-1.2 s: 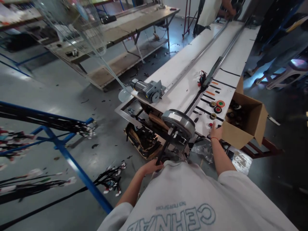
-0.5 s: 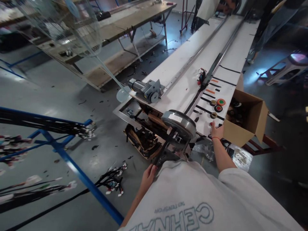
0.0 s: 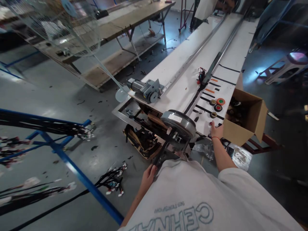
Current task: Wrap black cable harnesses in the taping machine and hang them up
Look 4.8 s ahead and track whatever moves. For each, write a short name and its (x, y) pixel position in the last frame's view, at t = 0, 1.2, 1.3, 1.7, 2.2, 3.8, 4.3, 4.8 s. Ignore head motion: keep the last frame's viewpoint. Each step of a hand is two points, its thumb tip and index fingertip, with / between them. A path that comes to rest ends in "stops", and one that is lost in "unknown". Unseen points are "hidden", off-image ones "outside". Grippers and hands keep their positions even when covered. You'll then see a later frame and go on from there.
black cable harness: (192, 105) (193, 103) (194, 103) (195, 98) (196, 96) (192, 101) (193, 100) hidden
left hand: (156, 165)/(156, 171) (164, 148)/(165, 155) (164, 144)/(168, 151) (168, 134)/(172, 136) (175, 133)/(174, 138) (164, 126)/(162, 127) (167, 131)/(167, 131) unknown
right hand: (212, 121)/(220, 124) (212, 120)/(223, 119) (209, 114)/(216, 110) unknown

